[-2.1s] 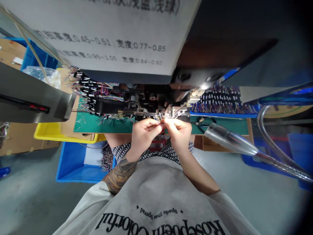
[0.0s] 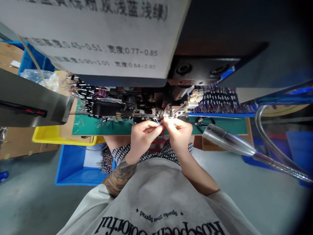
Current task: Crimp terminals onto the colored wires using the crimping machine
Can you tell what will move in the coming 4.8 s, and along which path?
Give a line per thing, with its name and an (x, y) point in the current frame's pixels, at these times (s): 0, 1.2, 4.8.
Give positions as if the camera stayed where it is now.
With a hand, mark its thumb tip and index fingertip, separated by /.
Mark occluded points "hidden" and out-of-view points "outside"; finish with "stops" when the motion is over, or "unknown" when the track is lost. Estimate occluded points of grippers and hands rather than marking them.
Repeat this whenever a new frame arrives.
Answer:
left hand: (163, 127)/(161, 129) (165, 127)/(164, 127) (121, 139)/(120, 137)

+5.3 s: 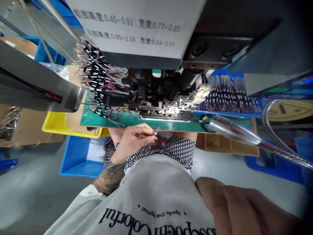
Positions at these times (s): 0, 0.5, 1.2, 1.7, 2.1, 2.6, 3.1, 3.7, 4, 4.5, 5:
multicolored wire harness with black sleeve: (155, 132) (162, 131) (166, 130) (163, 121) (164, 118) stops
left hand: (156, 138)/(155, 137) (164, 137)/(163, 137) (167, 139)/(167, 135) (169, 125)/(167, 123) (170, 123)/(166, 123) (170, 122)/(167, 123) (167, 119)/(165, 121) (168, 120)/(165, 122) (167, 120)/(164, 122) (168, 120)/(165, 122) (169, 122)/(166, 123)

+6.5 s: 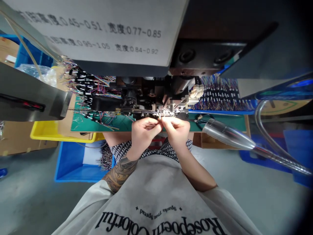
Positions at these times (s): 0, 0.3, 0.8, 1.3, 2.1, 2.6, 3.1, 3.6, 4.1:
right hand: (162, 118)/(158, 121) (163, 114)/(158, 119) (162, 118)/(159, 123) (162, 119)/(159, 121) (162, 117)/(161, 124) (165, 115)/(164, 125) (163, 117)/(163, 126) (164, 114)/(164, 125) (165, 115)/(163, 123)

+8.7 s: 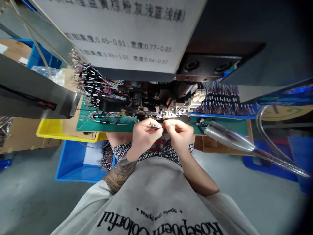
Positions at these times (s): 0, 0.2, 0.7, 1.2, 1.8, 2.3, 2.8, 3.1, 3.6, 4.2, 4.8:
multicolored wire harness with black sleeve: (158, 127) (161, 123) (160, 121) stops

